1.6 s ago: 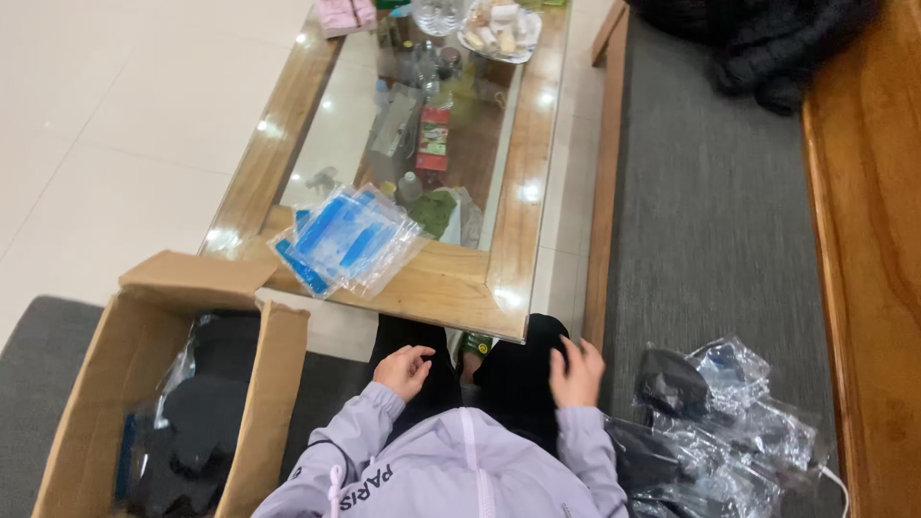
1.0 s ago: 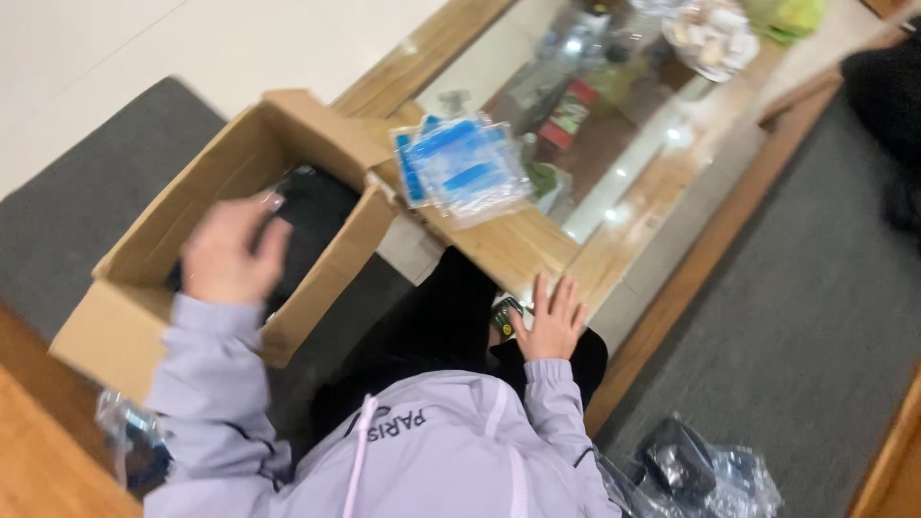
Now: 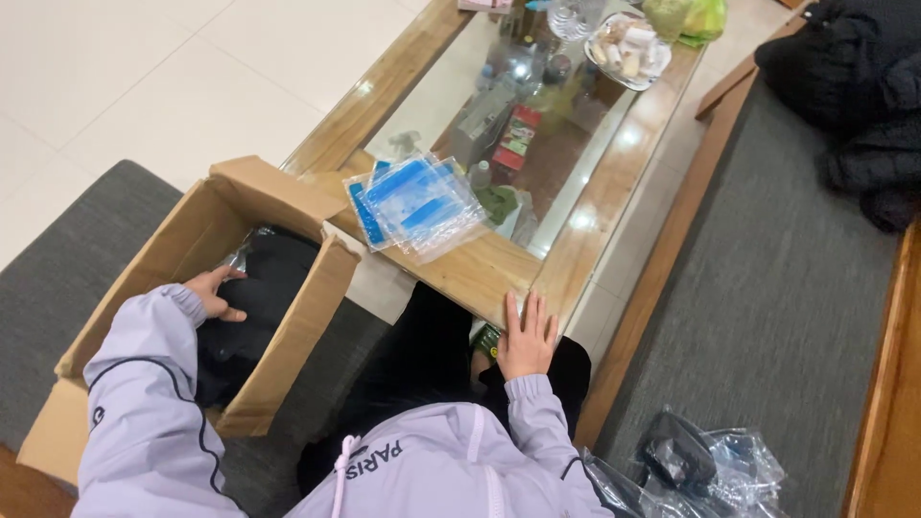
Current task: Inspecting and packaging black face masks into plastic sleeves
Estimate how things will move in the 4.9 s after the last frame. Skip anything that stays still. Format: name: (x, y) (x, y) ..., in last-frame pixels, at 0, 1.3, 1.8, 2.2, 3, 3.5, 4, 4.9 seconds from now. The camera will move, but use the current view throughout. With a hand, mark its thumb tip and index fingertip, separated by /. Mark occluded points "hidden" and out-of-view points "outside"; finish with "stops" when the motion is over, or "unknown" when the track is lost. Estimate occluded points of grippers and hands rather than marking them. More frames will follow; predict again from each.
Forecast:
stack of black face masks: (256, 305) (227, 293) (175, 299) (335, 343) (497, 303) (496, 312) (457, 322) (454, 316)
left hand: (252, 317)/(246, 276) (224, 330)/(219, 299) (198, 280)/(190, 256) (357, 300)/(353, 265) (507, 310)/(523, 264) (487, 313)/(482, 269) (468, 319)/(464, 297) (472, 319)/(465, 299)
right hand: (501, 337)/(508, 292) (496, 330)/(502, 290) (492, 335)/(503, 293) (448, 333)/(485, 285) (503, 310)/(522, 287) (500, 312)/(516, 299) (477, 323)/(502, 303) (477, 332)/(501, 309)

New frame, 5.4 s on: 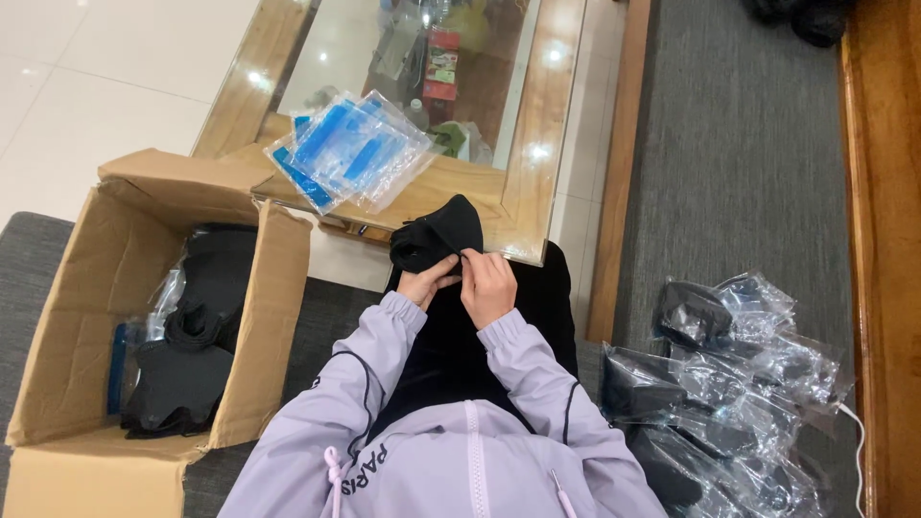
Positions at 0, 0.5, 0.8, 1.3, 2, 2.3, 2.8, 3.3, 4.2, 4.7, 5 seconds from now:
black face mask: hidden hidden hidden hidden hidden hidden hidden hidden (461, 251) (516, 220) (516, 218)
right hand: (465, 259)/(461, 251) (517, 233)/(519, 234) (523, 234)/(543, 223) (508, 249)/(512, 225) (484, 258)/(492, 227) (471, 270)/(487, 230) (467, 272)/(481, 233) (469, 265)/(476, 259) (487, 253)/(491, 244) (526, 235)/(528, 235) (533, 229)/(541, 225)

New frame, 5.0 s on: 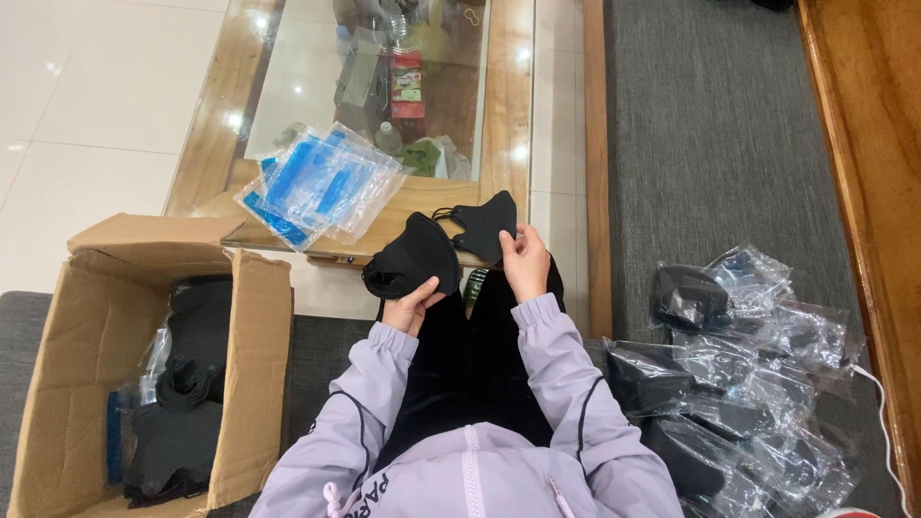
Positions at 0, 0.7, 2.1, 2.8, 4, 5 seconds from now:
left hand: (439, 278)/(422, 260) (444, 279)/(426, 261) (449, 286)/(425, 263) (450, 287)/(428, 266) (455, 292)/(438, 271) (445, 288)/(428, 267)
right hand: (505, 233)/(514, 227) (490, 249)/(502, 231) (447, 279)/(455, 242) (449, 280)/(450, 257) (455, 275)/(440, 253) (448, 274)/(440, 270)

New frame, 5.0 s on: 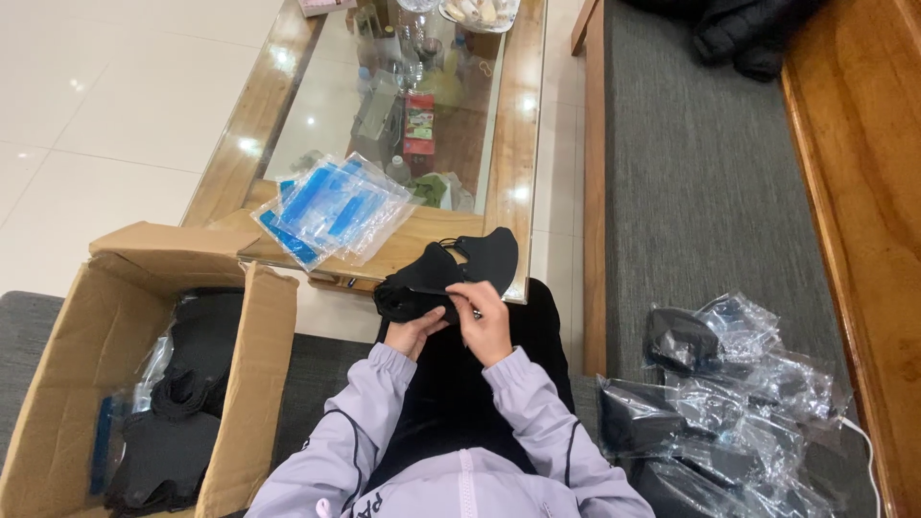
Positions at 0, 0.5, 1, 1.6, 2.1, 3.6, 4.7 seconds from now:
black face mask: (432, 292) (488, 252) (490, 255) (488, 255) (493, 258) (493, 258) hidden
right hand: (454, 293)/(446, 289) (503, 265)/(506, 259) (505, 268)/(525, 249) (493, 276)/(501, 263) (450, 298)/(468, 261) (442, 309)/(439, 294) (498, 275)/(497, 269)

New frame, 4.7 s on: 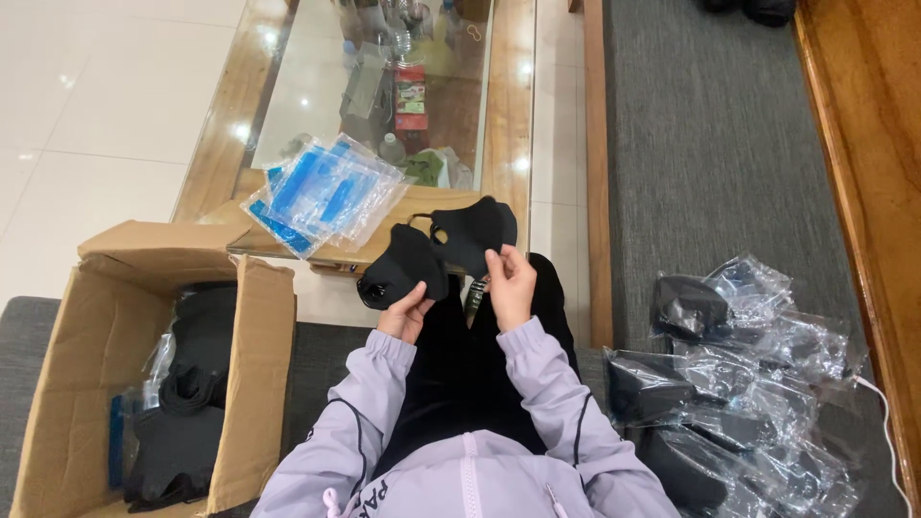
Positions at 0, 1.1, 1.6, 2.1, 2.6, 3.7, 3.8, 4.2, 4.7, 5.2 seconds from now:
stack of black face masks: (403, 269) (415, 273) (417, 273) (416, 274) (417, 276) (418, 283) (417, 282) (410, 277) stops
black face mask: hidden hidden hidden hidden hidden hidden hidden (414, 277) (432, 269) (487, 236)
left hand: (425, 286)/(416, 271) (440, 291)/(423, 268) (440, 291)/(425, 270) (440, 289)/(425, 269) (444, 292)/(426, 272) (454, 299)/(437, 283) (453, 298)/(436, 280) (445, 291)/(424, 270) (439, 291)/(424, 271) (431, 285)/(416, 268)
right hand: (491, 253)/(489, 247) (484, 260)/(489, 244) (484, 260)/(489, 244) (483, 262)/(490, 245) (446, 282)/(457, 247) (453, 279)/(456, 267) (449, 281)/(454, 275) (441, 290)/(438, 280) (470, 265)/(468, 256) (505, 253)/(514, 244)

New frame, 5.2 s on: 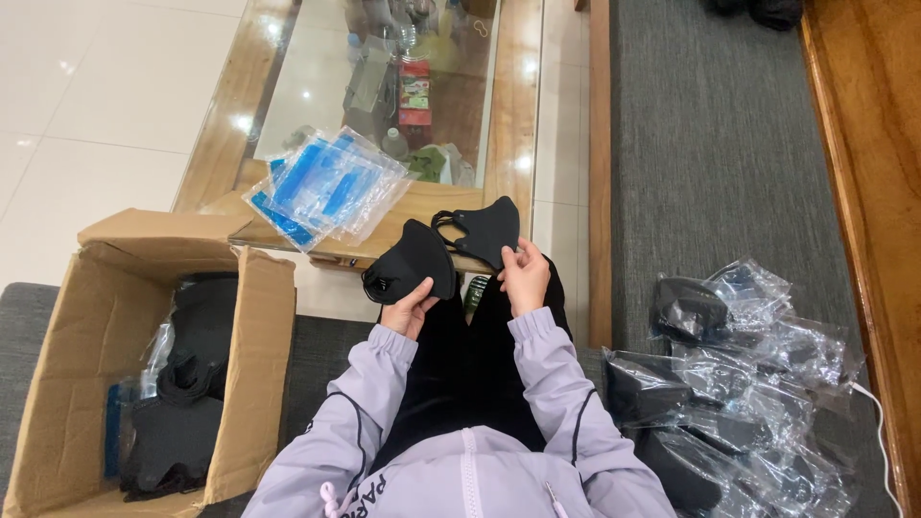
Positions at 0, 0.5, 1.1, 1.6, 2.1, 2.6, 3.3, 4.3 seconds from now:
stack of black face masks: (410, 266) (416, 267) (420, 266) (422, 269) (422, 273) (423, 286) (412, 273) (418, 268)
black face mask: hidden hidden hidden hidden hidden hidden (424, 264) (488, 225)
left hand: (431, 279)/(416, 262) (440, 286)/(422, 264) (441, 283)/(424, 262) (448, 286)/(428, 266) (455, 288)/(439, 270) (462, 294)/(449, 281) (441, 278)/(426, 265) (440, 287)/(421, 265)
right hand: (505, 249)/(515, 241) (496, 255)/(506, 238) (493, 255)/(502, 237) (446, 288)/(462, 251) (452, 274)/(466, 240) (452, 267)/(448, 256) (443, 284)/(443, 276) (509, 250)/(511, 249)

